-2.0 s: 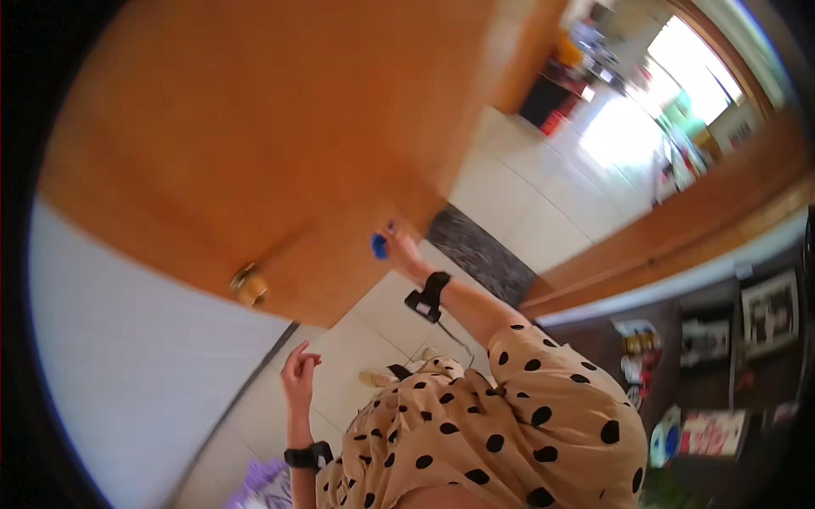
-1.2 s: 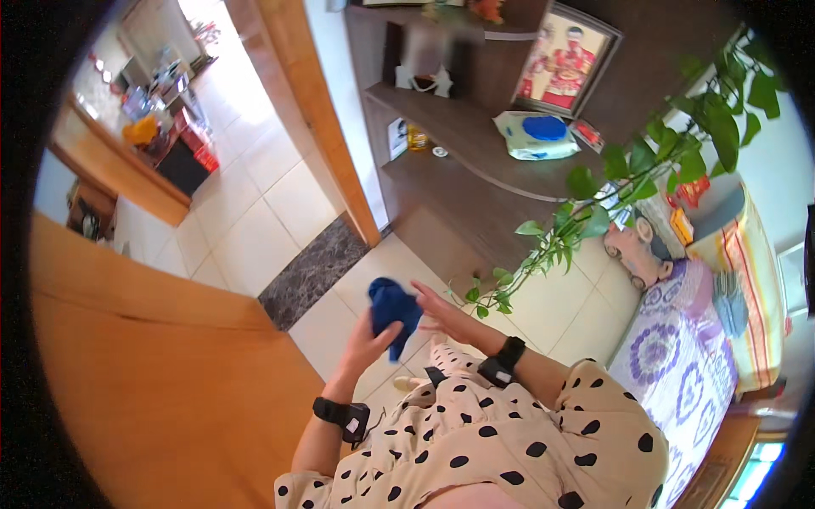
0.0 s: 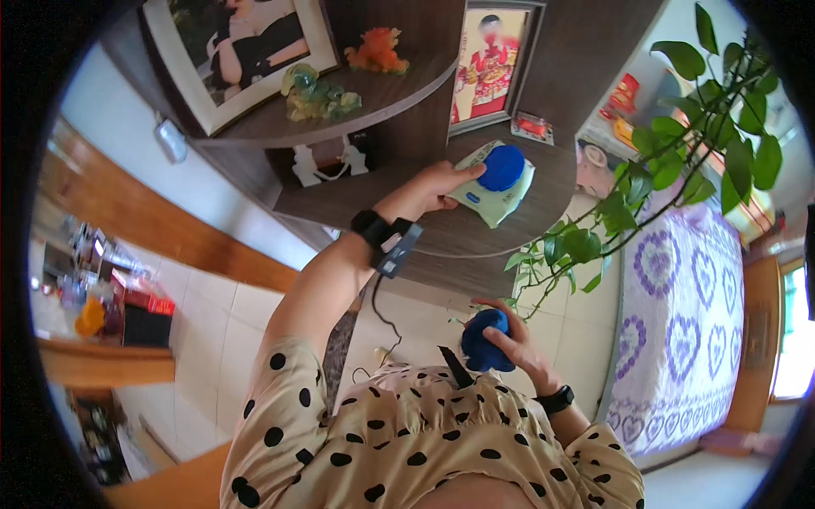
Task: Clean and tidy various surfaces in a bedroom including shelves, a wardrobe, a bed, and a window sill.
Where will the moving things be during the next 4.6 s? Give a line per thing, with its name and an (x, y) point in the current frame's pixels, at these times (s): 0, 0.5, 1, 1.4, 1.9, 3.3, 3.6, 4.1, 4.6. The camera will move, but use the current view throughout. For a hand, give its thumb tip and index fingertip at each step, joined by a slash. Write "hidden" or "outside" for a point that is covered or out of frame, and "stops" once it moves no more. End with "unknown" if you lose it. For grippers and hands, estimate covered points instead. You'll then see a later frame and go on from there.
blue cleaning cloth: (485, 340) (470, 197) (478, 135) (467, 169) (546, 161) (357, 201) (525, 195) (516, 225) (473, 161)
wet wipes pack with blue lid: (495, 182) (374, 245) (326, 290) (335, 286) (336, 298) (301, 309) (378, 251) (443, 190) (419, 207)
left hand: (484, 169)/(472, 184) (323, 227)/(341, 231) (281, 279)/(297, 279) (290, 275)/(306, 272) (292, 287)/(306, 283) (256, 303)/(271, 296) (331, 233)/(348, 234) (419, 175)/(417, 172) (264, 109)/(255, 51)
right hand: (483, 333)/(478, 304) (478, 190)/(495, 166) (465, 153)/(469, 129) (447, 194)/(452, 166) (524, 152)/(548, 142) (354, 245)/(337, 219) (499, 223)/(505, 191) (496, 255)/(497, 223) (488, 187)/(493, 126)

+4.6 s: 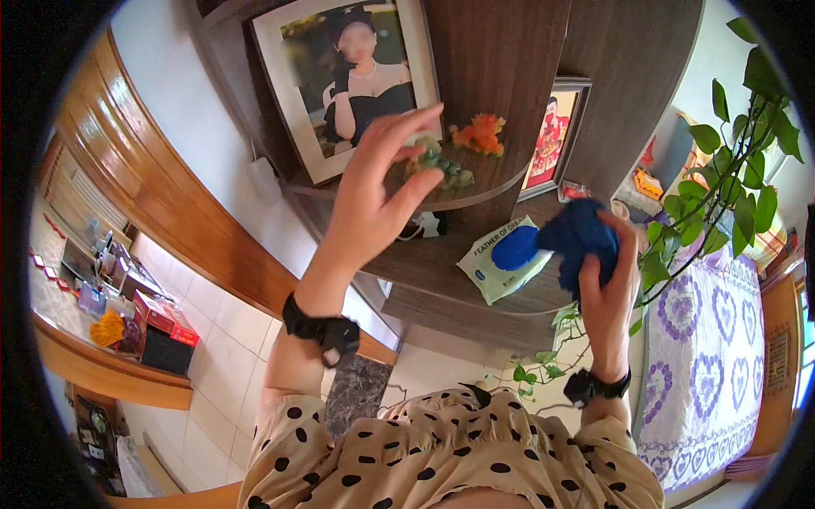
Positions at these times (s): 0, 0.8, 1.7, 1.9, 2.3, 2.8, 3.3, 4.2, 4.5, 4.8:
blue cleaning cloth: (582, 241) (473, 181) (362, 203) (447, 192) (531, 185) (389, 307) (386, 295) (432, 319) (399, 323) (437, 325)
green jade figurine: (439, 164) (428, 167) (317, 189) (379, 179) (424, 165) (431, 155) (444, 158) hidden hidden hidden
left hand: (439, 178)/(442, 123) (439, 190)/(437, 169) (327, 198)/(305, 176) (389, 187)/(372, 164) (440, 180)/(431, 155) (393, 202)/(384, 185) (366, 386)/(365, 383) (380, 403)/(380, 399) (399, 422)/(400, 418) (410, 425)/(410, 421)
right hand: (591, 260)/(598, 216) (489, 166)/(480, 141) (370, 218)/(358, 191) (473, 194)/(455, 172) (530, 190)/(527, 158) (413, 304)/(395, 277) (380, 298)/(366, 281) (428, 333)/(425, 312) (410, 336)/(398, 328) (467, 334)/(456, 326)

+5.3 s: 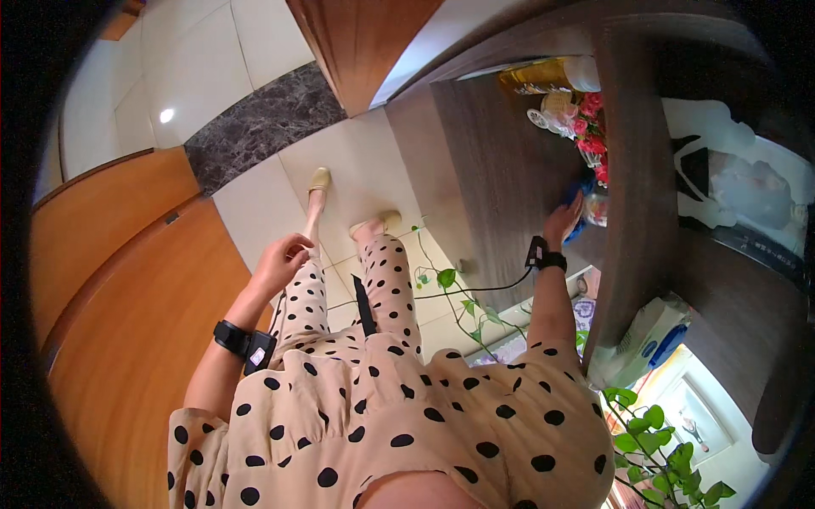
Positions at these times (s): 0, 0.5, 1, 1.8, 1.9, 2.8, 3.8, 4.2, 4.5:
blue cleaning cloth: (577, 207) (572, 233) (581, 232) (581, 232) (581, 232) (581, 232) (542, 261) (509, 138) (532, 240)
baby bottle with pink cap: (597, 207) (597, 207) (596, 221) (590, 172) (584, 178) (591, 180) (584, 175) hidden hidden
left hand: (307, 254)/(311, 247) (324, 258)/(328, 251) (332, 262)/(334, 257) (325, 259)/(329, 253) (325, 260)/(330, 254) (332, 255)/(335, 250) (331, 255)/(337, 249) (333, 240)/(341, 234) (352, 243)/(359, 237)
right hand: (563, 205)/(580, 191) (563, 233)/(579, 226) (589, 221)/(615, 218) (577, 170)/(609, 172) (575, 174)/(607, 178) (570, 184)/(601, 179) (516, 240)/(537, 235) (467, 150)/(473, 122) (501, 249)/(522, 230)

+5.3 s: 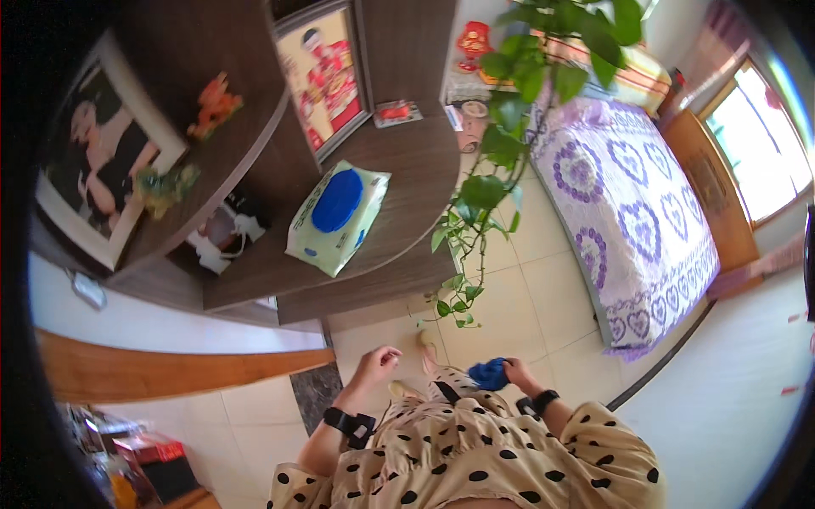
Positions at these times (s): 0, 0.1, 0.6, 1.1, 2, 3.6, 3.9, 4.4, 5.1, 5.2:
blue cleaning cloth: (489, 374) (506, 379) (560, 339) (625, 262) (603, 155) (480, 60) outside (504, 67) outside (502, 17)
left hand: (389, 363)/(392, 358) (406, 360)/(409, 356) (543, 336)/(542, 311) (616, 269)/(611, 247) (550, 114)/(550, 113) (523, 88)/(514, 88) (546, 102)/(538, 103) (543, 49)/(541, 38) (507, 2)/outside (498, 13)/(499, 8)
right hand: (494, 362)/(491, 366) (518, 364)/(511, 368) (570, 327)/(563, 322) (635, 265)/(633, 248) (599, 146)/(597, 150) (480, 72)/(478, 77) outside (497, 80)/(495, 86) outside (489, 34)/(493, 33)

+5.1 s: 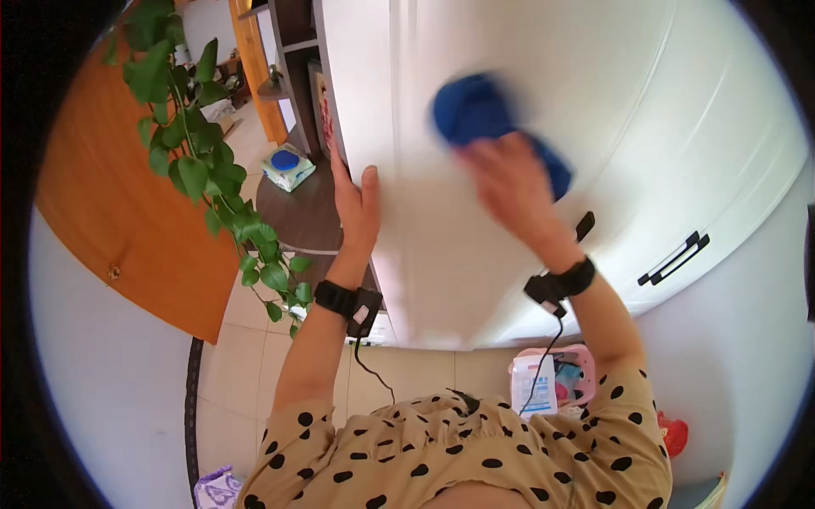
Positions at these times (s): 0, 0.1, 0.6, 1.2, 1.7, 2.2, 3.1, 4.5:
blue cleaning cloth: (490, 123) (453, 239) (600, 201) (536, 320) (570, 263) (560, 271) (684, 238) (665, 255)
left hand: (373, 166)/(336, 139) (377, 178)/(342, 152) (383, 233)/(340, 203) (398, 236)/(356, 207) (408, 229)/(368, 203) (391, 208)/(353, 186) (387, 221)/(360, 218) (381, 224)/(359, 218)
right hand: (496, 170)/(473, 136) (465, 259)/(444, 249) (594, 224)/(589, 211) (536, 309)/(544, 297) (556, 251)/(582, 253) (547, 273)/(563, 259) (673, 239)/(687, 228) (656, 258)/(661, 260)

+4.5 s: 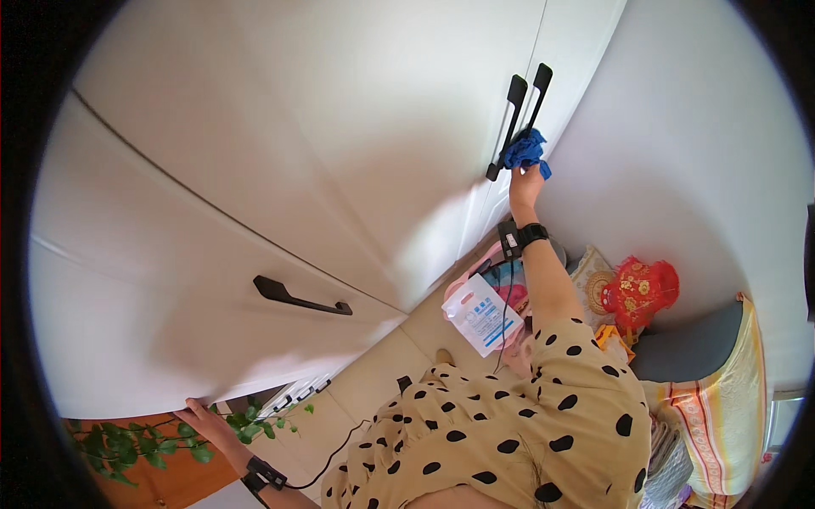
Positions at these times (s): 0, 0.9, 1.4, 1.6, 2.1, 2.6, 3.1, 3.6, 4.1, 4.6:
blue cleaning cloth: (526, 151) (484, 239) (381, 333) (393, 325) (366, 352) (313, 407) (401, 352) (320, 404) (182, 373) (148, 401)
left hand: (183, 399)/(171, 398) (186, 390)/(172, 384) (193, 415)/(182, 410) (196, 403)/(180, 396) (262, 433)/(251, 423) outside outside outside/(364, 508) (346, 497)/(346, 493) (299, 467)/(302, 465)
right hand: (515, 163)/(523, 161) (483, 232)/(482, 228) (379, 339)/(382, 331) (391, 336)/(389, 322) (364, 361)/(360, 352) (315, 398)/(313, 398) (399, 356)/(396, 351) (326, 389)/(323, 391) (182, 386)/(174, 356) (164, 410)/(152, 409)

